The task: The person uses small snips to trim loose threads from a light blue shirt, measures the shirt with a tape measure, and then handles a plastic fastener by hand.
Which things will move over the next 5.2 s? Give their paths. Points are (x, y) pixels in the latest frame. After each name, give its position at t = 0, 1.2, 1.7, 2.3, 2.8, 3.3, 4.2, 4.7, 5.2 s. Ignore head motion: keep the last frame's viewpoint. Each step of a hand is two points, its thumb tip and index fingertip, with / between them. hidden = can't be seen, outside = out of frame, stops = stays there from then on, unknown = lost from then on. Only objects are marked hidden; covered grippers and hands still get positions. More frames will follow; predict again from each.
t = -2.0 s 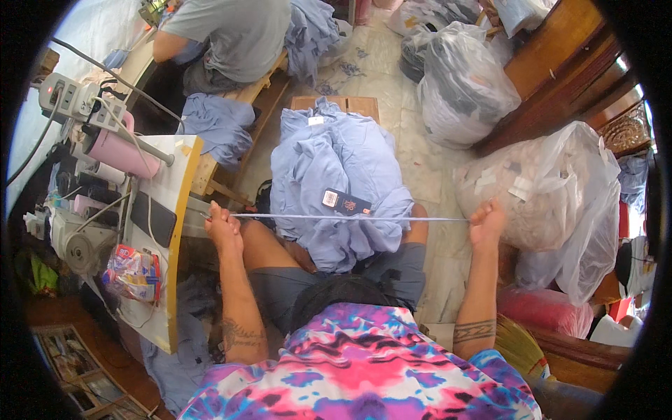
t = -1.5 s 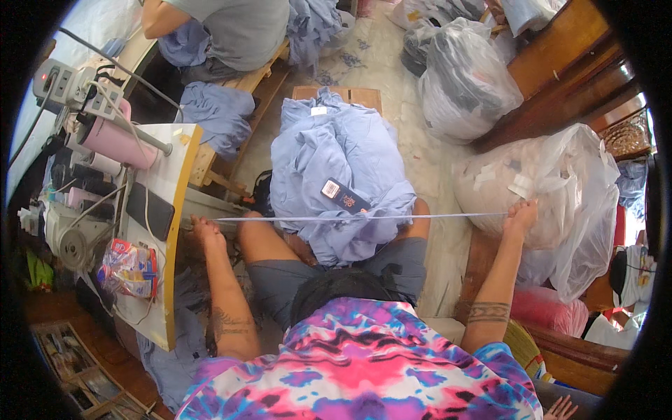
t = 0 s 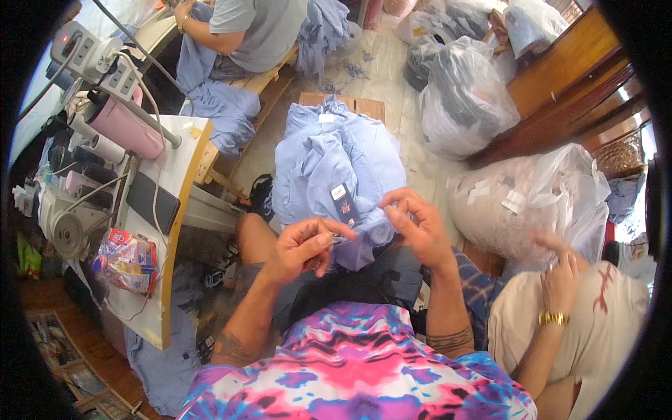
light blue shirt: (334, 194) (346, 186) (346, 186) (338, 211) (312, 94) (188, 69) (232, 111) stops
light blue shirt: hidden hidden hidden hidden (276, 178) (276, 178) (352, 179) (364, 174) (350, 174)
thin light blue fabric strip: (362, 225) (388, 204) (290, 261) (216, 283) hidden hidden hidden hidden hidden
small red thread snips: (332, 240) (254, 270) (262, 246) hidden hidden hidden hidden hidden hidden
left hand: (326, 233)/(326, 247) (257, 259)/(262, 278) (287, 244)/(276, 226) (218, 291)/(210, 285) (236, 297)/(231, 293) (249, 312)/(245, 310) (309, 233)/(305, 229) (329, 189)/(323, 191) (297, 202)/(282, 196)
right hand: (392, 208)/(396, 224) (510, 103)/(504, 116) (374, 115)/(376, 135) (385, 240)/(383, 216) (332, 31)/(317, 31) (170, 4)/(163, 8) (384, 238)/(399, 211) (388, 217)/(395, 199) (361, 202)/(381, 187)

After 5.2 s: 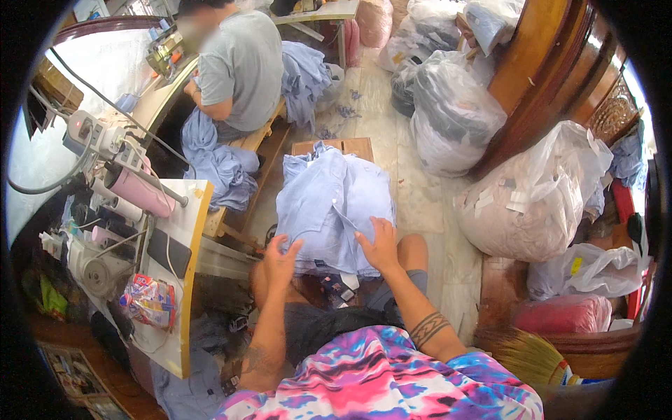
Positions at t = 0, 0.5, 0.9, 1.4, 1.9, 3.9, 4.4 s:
light blue shirt: (334, 210) (333, 207) (325, 201) (296, 129) (188, 354) (312, 195) (314, 192)
small red thread snips: hidden (270, 223) (257, 233) (223, 257) (134, 326) (328, 262) (320, 254)
left hand: (299, 243)/(286, 239) (289, 220)/(278, 221) (282, 197)/(276, 198) (216, 25)/(218, 36) (185, 285)/(172, 260) (344, 253)/(343, 243) (324, 250)/(322, 246)
right hand: (358, 235)/(377, 218) (348, 271)/(358, 251) (369, 209)/(377, 208) outside (472, 8)/(443, 6) (361, 244)/(355, 240) (347, 242)/(341, 240)

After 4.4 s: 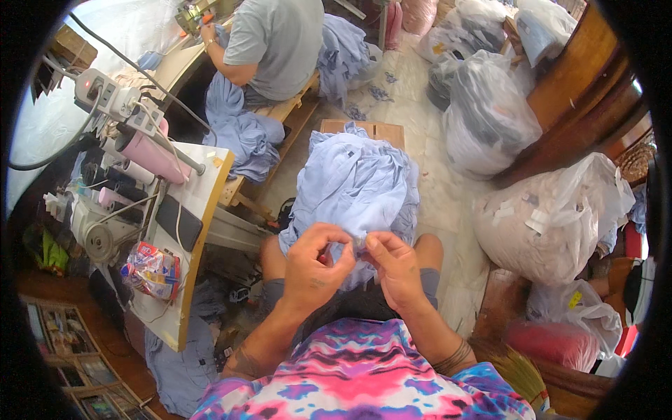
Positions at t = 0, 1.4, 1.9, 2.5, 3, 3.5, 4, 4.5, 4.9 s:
light blue shirt: (355, 191) (347, 195) (344, 202) (340, 205) (342, 208) (348, 205) (346, 204) stops
small red thread snips: (342, 250) (318, 257) (247, 289) (243, 271) (283, 251) (281, 236) (348, 268) (352, 274) (327, 265)
left hand: (347, 246)/(345, 242) (333, 249)/(331, 241) (254, 289)/(250, 277) (243, 273)/(244, 263) (292, 251)/(285, 246) (290, 232)/(293, 235) (343, 276)/(359, 269) (355, 285)/(362, 276) (346, 268)/(333, 256)
right hand: (372, 240)/(365, 235) (350, 242)/(343, 240) (360, 232)/(352, 231) (348, 253)/(350, 242) (376, 256)/(370, 261) (370, 267)/(365, 267) (369, 254)/(365, 251) (366, 261)/(363, 255) (357, 261)/(349, 251)

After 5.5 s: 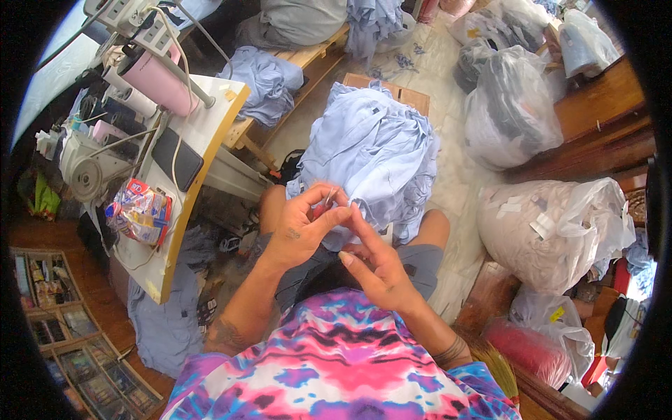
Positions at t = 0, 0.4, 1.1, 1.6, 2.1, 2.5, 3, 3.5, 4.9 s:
small red thread snips: (320, 209) (329, 220) (346, 247) (350, 247) (346, 247) (339, 247) (349, 248) (341, 252) (347, 258)
left hand: (349, 209)/(346, 202) (350, 225)/(347, 226) (340, 254)/(349, 240) (340, 254)/(344, 245) (340, 256)/(339, 248) (344, 256)/(344, 247) (357, 253)/(357, 242) (349, 262)/(346, 255) (345, 261)/(351, 262)
right hand: (346, 257)/(353, 207) (364, 233)/(370, 215) (371, 248)/(371, 237) (372, 254)/(371, 243) (368, 255)/(368, 244) (366, 252)/(365, 241) (366, 248)/(367, 237) (376, 256)/(370, 245) (372, 253)/(359, 243)

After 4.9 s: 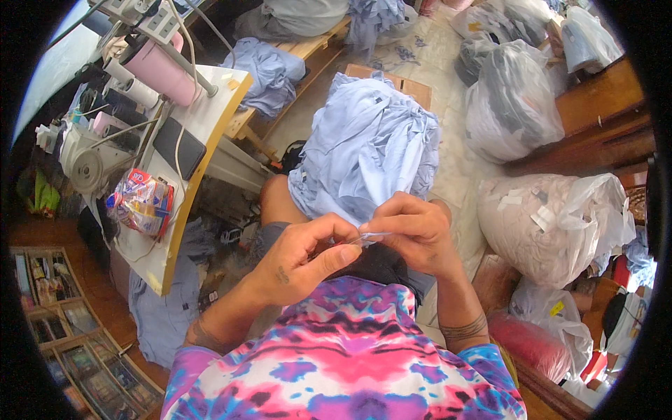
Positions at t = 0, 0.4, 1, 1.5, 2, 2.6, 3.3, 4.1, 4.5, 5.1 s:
small red thread snips: (352, 243) (356, 243) (320, 239) (320, 218) (339, 229) (345, 247) (338, 244) (334, 246) stops
left hand: (350, 245)/(356, 247) (346, 240)/(351, 256) (353, 244)/(346, 226) (348, 220)/(346, 212) (342, 232)/(349, 219) (343, 235)/(350, 228) (325, 251)/(335, 241) (332, 258)/(323, 254) (335, 251)/(315, 263) (330, 250)/(330, 266)
right hand: (377, 238)/(364, 228) (377, 241)/(360, 233) (372, 235)/(367, 220) (375, 227)/(369, 219) (373, 227)/(366, 222) (374, 220)/(359, 220) (366, 238)/(357, 239) (358, 242)/(348, 245) (356, 239)/(344, 248) (354, 236)/(342, 244)

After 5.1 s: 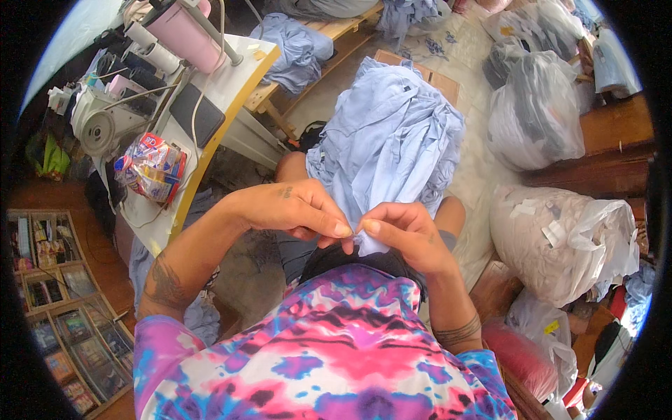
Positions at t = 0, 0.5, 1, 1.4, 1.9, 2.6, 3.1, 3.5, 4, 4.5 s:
light blue shirt: (391, 141) (388, 140) (392, 136) (396, 126) (397, 130) (401, 131) (396, 132) (403, 132) (403, 138) (403, 138)
small red thread snips: (350, 236) (347, 238) (327, 208) (345, 212) (361, 213) (363, 196) (367, 197) (371, 194) (360, 204) (344, 222)
left hand: (346, 235)/(343, 252) (343, 236)/(341, 249) (347, 222)/(352, 208) (354, 216)/(363, 206) (351, 205)/(371, 197) (370, 205)/(370, 176) (373, 207)/(375, 184) (355, 201)/(364, 191) (353, 204)/(342, 202) (358, 212)/(343, 230)
right hand: (373, 223)/(358, 229) (366, 225)/(353, 231) (378, 215)/(367, 217) (383, 209)/(374, 213) (393, 192)/(379, 192) (401, 189)/(390, 180) (397, 192)/(386, 185) (395, 201)/(385, 199) (383, 209)/(375, 206) (370, 212)/(353, 223)

